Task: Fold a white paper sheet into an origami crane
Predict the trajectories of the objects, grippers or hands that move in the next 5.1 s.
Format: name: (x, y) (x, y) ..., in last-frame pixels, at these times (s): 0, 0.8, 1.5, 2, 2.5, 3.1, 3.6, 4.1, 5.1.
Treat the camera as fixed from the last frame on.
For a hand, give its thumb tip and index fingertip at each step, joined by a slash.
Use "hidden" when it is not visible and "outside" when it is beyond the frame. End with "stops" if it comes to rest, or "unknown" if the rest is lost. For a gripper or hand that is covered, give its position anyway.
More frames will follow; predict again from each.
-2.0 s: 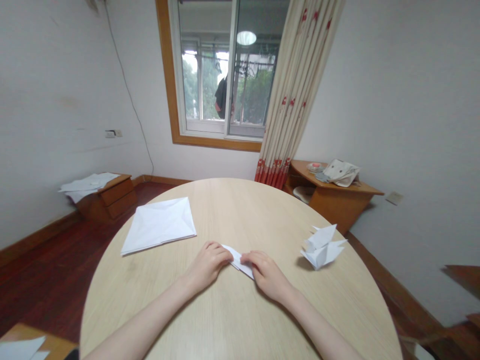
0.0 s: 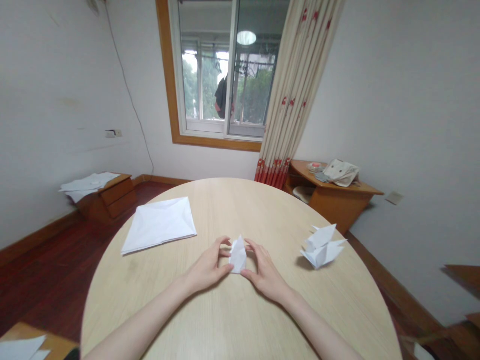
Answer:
left hand: (231, 267)/(231, 241) (232, 269)/(233, 251) (235, 274)/(234, 260) (235, 263)/(234, 259) (237, 263)/(238, 247) (232, 258)/(230, 261) (235, 262)/(233, 267) (235, 261)/(236, 261) (231, 257)/(233, 260)
right hand: (243, 270)/(243, 240) (242, 266)/(234, 250) (242, 265)/(237, 247) (244, 258)/(245, 263) (244, 257)/(246, 264) (244, 259)/(244, 262) (245, 260)/(244, 268) (243, 260)/(239, 265) (245, 261)/(239, 262)

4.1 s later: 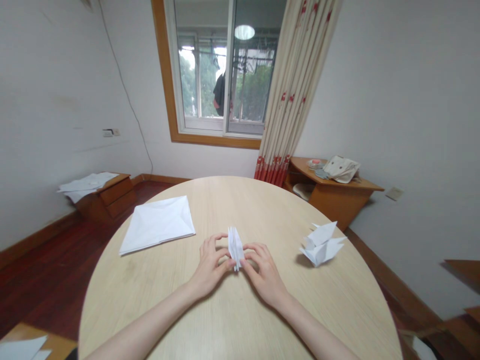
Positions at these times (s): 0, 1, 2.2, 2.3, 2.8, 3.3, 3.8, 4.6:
white origami crane: (235, 248) (237, 247) (239, 252) (239, 253) (238, 262) (238, 264) (237, 269) (238, 269)
right hand: (242, 259)/(238, 264) (244, 260)/(238, 261) (244, 260)/(243, 254) (244, 260)/(242, 253) (240, 269)/(237, 255) (236, 274)/(237, 261) (242, 264)/(238, 267) (242, 264)/(242, 274)

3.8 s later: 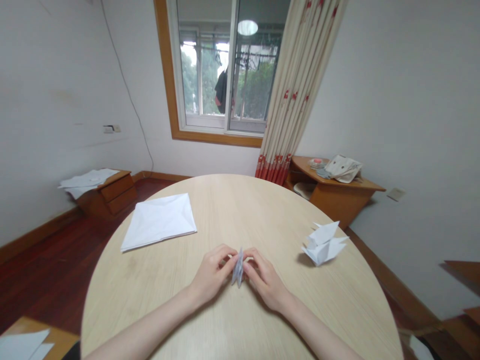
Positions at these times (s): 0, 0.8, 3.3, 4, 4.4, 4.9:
white origami crane: (239, 267) (240, 268) (240, 246) (240, 244) (243, 246) (240, 248)
left hand: (239, 256)/(240, 263) (239, 260)/(237, 266) (220, 238)/(221, 243) (222, 241)/(226, 251) (231, 248)/(234, 263) (231, 250)/(231, 245)
right hand: (244, 263)/(240, 266) (243, 262)/(244, 273) (259, 239)/(256, 246) (251, 250)/(254, 239) (252, 248)/(250, 249) (252, 249)/(249, 252)

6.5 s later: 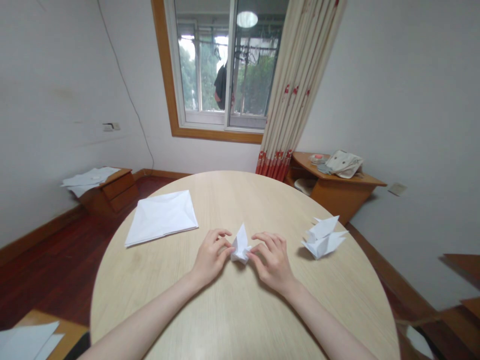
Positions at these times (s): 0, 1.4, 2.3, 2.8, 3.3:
left hand: (231, 246)/(232, 251) (242, 260)/(242, 259) (218, 237)/(217, 228) (225, 237)/(227, 238) (230, 242)/(231, 244)
right hand: (252, 251)/(251, 254) (254, 248)/(253, 254) (258, 246)/(252, 243) (251, 251)/(249, 248) (250, 247)/(251, 232)

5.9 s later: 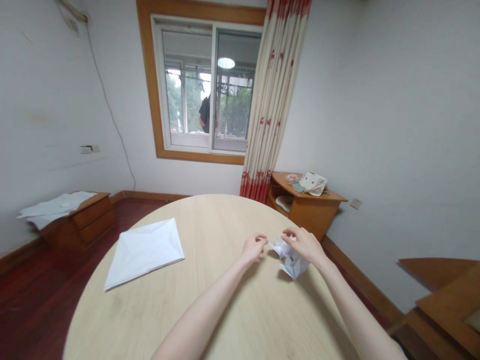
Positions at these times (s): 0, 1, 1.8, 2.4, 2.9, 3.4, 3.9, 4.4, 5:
creased white paper sheet: (145, 251) (145, 251) (151, 247) (151, 248) (151, 248) (156, 243) (182, 243) (214, 266) (220, 276)
right hand: (283, 235)/(282, 235) (202, 240)/(197, 233) (178, 258)/(180, 242) (177, 260)/(175, 245) (177, 259)/(169, 248) (187, 254)/(181, 241) (212, 252)/(208, 239) (242, 273)/(235, 259) (252, 277)/(247, 278)

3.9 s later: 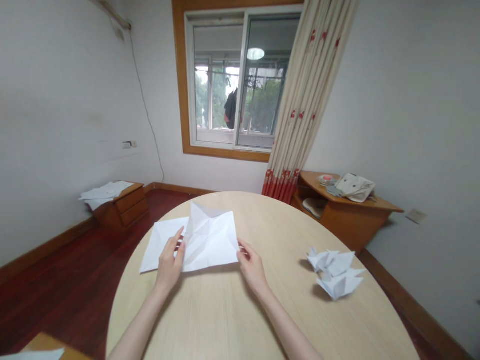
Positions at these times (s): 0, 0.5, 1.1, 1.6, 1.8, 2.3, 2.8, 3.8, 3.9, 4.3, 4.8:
creased white paper sheet: (209, 239) (241, 268) (248, 280) (247, 278) (247, 278) (248, 279) (249, 283) (250, 274) (250, 274) (251, 275) (251, 281)
left hand: (183, 243)/(184, 228) (213, 267)/(226, 257) (221, 273)/(227, 266) (226, 290)/(234, 278) (228, 300)/(233, 278) (224, 327)/(235, 275) (221, 324)/(236, 282) (228, 322)/(231, 286) (227, 309)/(231, 283) (226, 286)/(229, 270) (224, 273)/(222, 251)
right hand: (239, 252)/(234, 238) (271, 281)/(263, 263) (282, 287)/(275, 287) (273, 294)/(261, 281) (271, 297)/(260, 282) (270, 309)/(262, 282) (282, 348)/(264, 287) (278, 295)/(270, 292) (279, 293)/(271, 289) (281, 283)/(272, 280) (282, 282)/(282, 263)

